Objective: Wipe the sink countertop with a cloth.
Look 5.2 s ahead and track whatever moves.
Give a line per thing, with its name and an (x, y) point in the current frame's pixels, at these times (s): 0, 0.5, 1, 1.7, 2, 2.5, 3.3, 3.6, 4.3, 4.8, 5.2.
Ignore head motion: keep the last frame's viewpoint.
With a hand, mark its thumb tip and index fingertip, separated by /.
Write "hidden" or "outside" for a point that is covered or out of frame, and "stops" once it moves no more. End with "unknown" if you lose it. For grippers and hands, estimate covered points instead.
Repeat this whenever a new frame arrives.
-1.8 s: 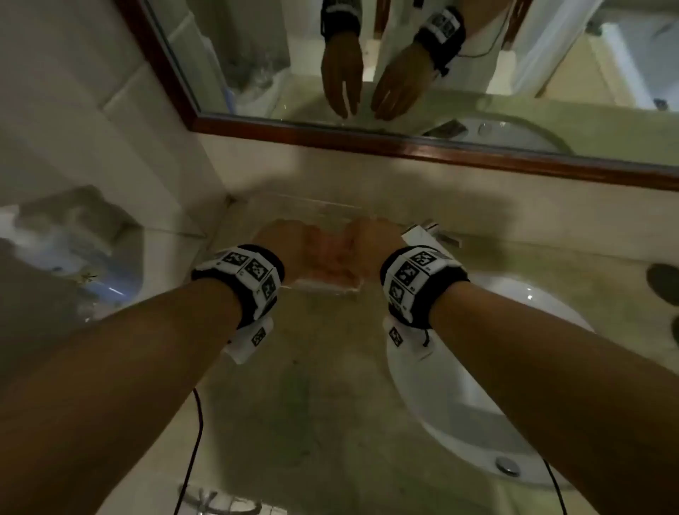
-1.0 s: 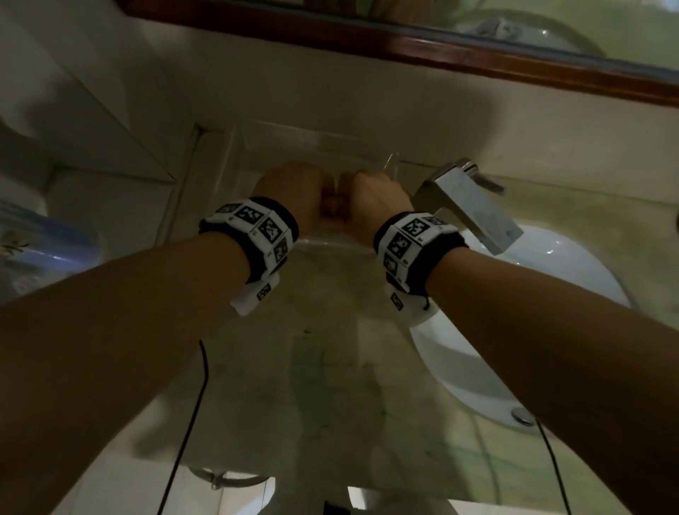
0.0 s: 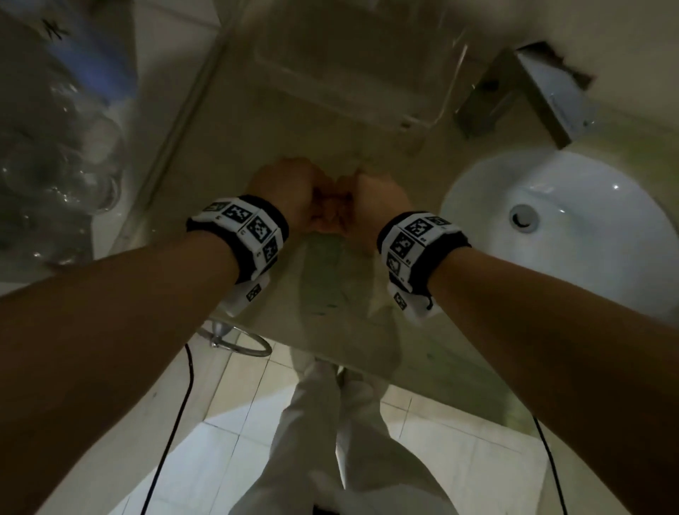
pink cloth: (330, 210) (321, 256) (319, 248) (354, 279) (375, 299) (453, 323) (512, 376) (455, 370) (529, 404) outside outside
left hand: (327, 208)/(334, 198) (312, 263)/(306, 260) (296, 309)/(315, 239) (276, 317)/(292, 232) (278, 317)/(293, 231) (277, 316)/(295, 235) (379, 359)/(405, 296) (416, 371)/(440, 315) (448, 393)/(456, 337) (551, 446)/(573, 406) (604, 435)/(615, 412)
right hand: (324, 213)/(331, 199) (301, 271)/(318, 248) (320, 261)/(318, 234) (339, 311)/(350, 267) (364, 319)/(369, 296) (451, 324)/(462, 315) (516, 373)/(514, 365) (443, 388)/(457, 360) (517, 431)/(535, 402) outside/(676, 409) outside

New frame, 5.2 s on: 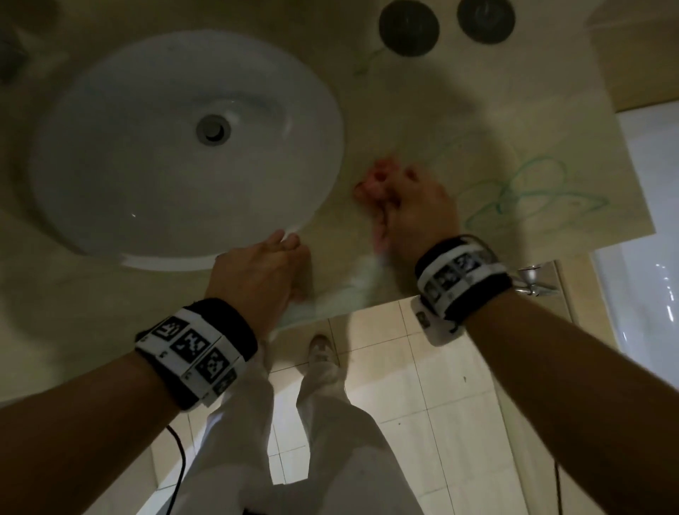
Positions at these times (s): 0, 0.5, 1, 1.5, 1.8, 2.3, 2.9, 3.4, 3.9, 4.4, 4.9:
pink cloth: (378, 193) (389, 232) (455, 148) (412, 169) (505, 139) (465, 171) (492, 204) (632, 185) (489, 188) (446, 226) (432, 195)
left hand: (295, 295)/(295, 267) (329, 297)/(339, 247) (349, 242)/(368, 191) (358, 221)/(382, 181) (373, 248)/(376, 215) (397, 255)/(394, 212) (421, 249)/(412, 184) (422, 249)/(413, 183) (430, 243)/(421, 176) (391, 263)/(400, 201) (360, 265)/(352, 230)
right hand: (368, 203)/(375, 198) (391, 255)/(386, 243) (448, 157)/(448, 152) (408, 183)/(412, 174) (491, 152)/(496, 154) (476, 190)/(456, 182) (490, 219)/(480, 220) (653, 183)/(596, 191) (491, 198)/(474, 212) (444, 240)/(428, 229) (434, 203)/(427, 214)

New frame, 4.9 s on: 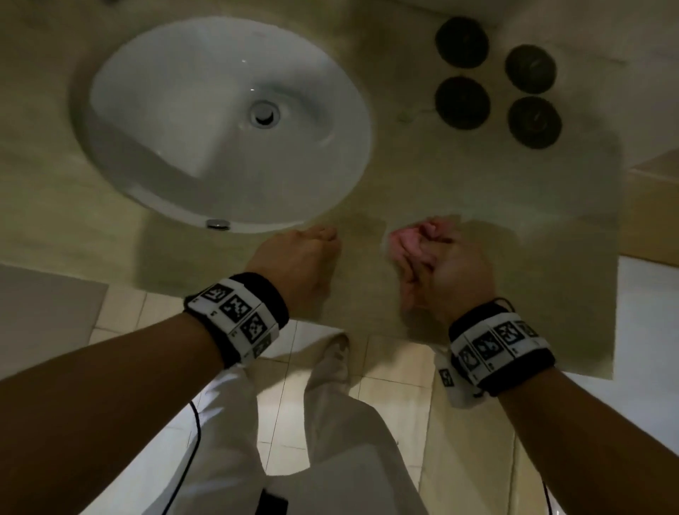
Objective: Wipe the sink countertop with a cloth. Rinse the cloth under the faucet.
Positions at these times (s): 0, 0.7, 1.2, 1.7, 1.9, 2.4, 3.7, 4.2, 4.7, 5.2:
pink cloth: (416, 251) (127, 232) outside outside (12, 161) outside outside (30, 107) (124, 27) (157, 34)
left hand: (325, 282)/(333, 250) (86, 241)/(85, 222) outside outside outside outside outside (19, 102)/(14, 99) (135, 34)/(101, 51) (145, 22)/(152, 19)
right hand: (413, 258)/(405, 265) (117, 241)/(131, 220) outside/(3, 141) outside (16, 173)/(12, 184) outside outside (33, 97)/(13, 85) outside outside

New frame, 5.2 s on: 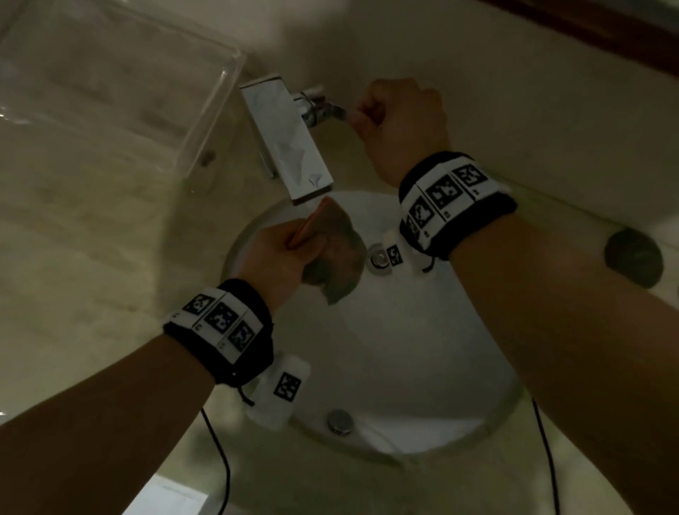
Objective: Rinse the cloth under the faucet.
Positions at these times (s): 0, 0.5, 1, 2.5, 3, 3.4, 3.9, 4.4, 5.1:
pink cloth: (334, 250) (335, 239) (330, 244) (320, 248) (328, 230) (332, 224) (337, 229) (334, 241) (340, 223)
left hand: (324, 235)/(334, 236) (321, 229)/(333, 214) (306, 228)/(312, 235) (324, 201)/(336, 209) (320, 201)/(335, 211) unknown
right hand: (350, 108)/(360, 115) (336, 228)/(341, 227) (342, 209)/(348, 217) (327, 238)/(321, 232) (337, 215)/(341, 205) (324, 233)/(338, 228) (334, 237)/(341, 222) (335, 232)/(348, 228) (347, 229)/(350, 220)

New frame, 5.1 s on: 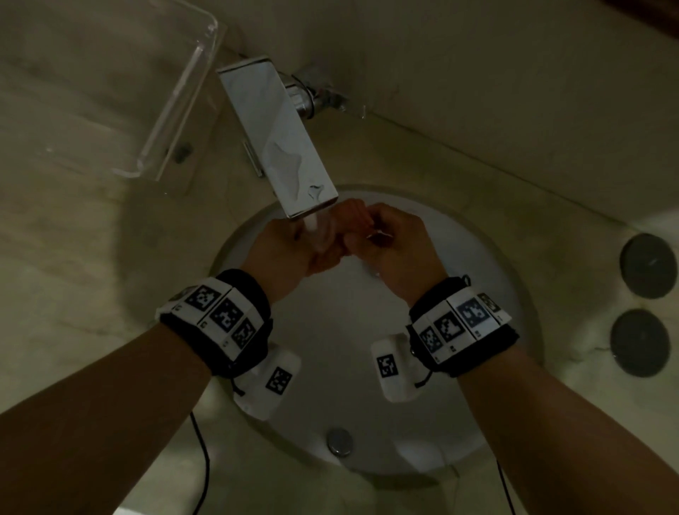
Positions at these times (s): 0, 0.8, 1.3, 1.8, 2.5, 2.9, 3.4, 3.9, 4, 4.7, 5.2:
pink cloth: (339, 231) (340, 245) (332, 243) (323, 247) (322, 239) (309, 244) (317, 261) (330, 235) (330, 232) (319, 241) (319, 228)
left hand: (327, 229)/(325, 243) (325, 207)/(348, 227) (306, 222)/(320, 215) (298, 229)/(307, 232) (304, 224)/(318, 235) (291, 208)/(322, 236) (320, 259)/(329, 240) (325, 246)/(313, 253) (318, 244)/(309, 244) (327, 229)/(332, 223) (330, 219)/(329, 207)
right hand: (348, 238)/(351, 229) (333, 217)/(338, 251) (358, 213)/(363, 229) (339, 220)/(347, 228) (311, 238)/(318, 225) (321, 251)/(317, 234) (338, 220)/(349, 204) (352, 220)/(360, 213) (353, 220)/(361, 211) (337, 215)/(338, 194) (325, 219)/(343, 215)

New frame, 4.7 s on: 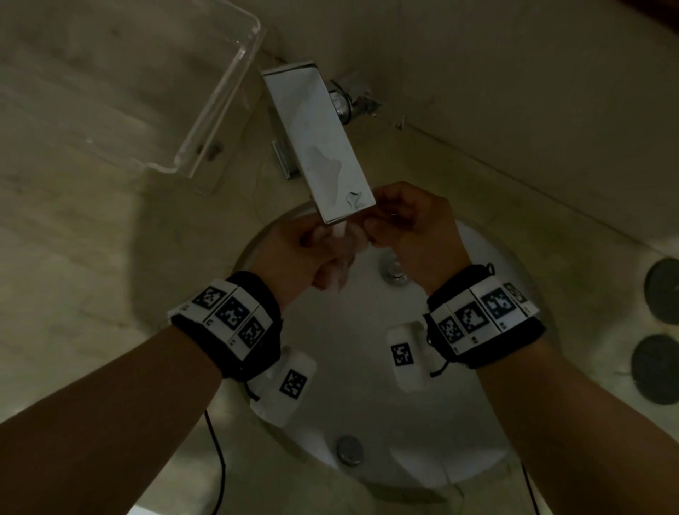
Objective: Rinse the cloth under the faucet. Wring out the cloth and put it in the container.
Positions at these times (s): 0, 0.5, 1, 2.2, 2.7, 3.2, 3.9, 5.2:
pink cloth: (344, 246) (347, 234) (340, 267) (355, 255) (425, 334) (505, 396) (521, 406) (499, 406)
left hand: (354, 235)/(359, 230) (358, 226)/(356, 213) (352, 230)/(361, 224) (374, 292)/(372, 250) (417, 371)/(414, 341) (491, 387)/(484, 389) (494, 444)/(491, 466) (462, 395)/(449, 429)
right hand: (363, 222)/(366, 201) (355, 226)/(373, 223) (347, 285)/(347, 264) (369, 292)/(371, 195) (420, 352)/(445, 366) (506, 408)/(513, 452) (528, 418)/(544, 400) (505, 397)/(530, 448)

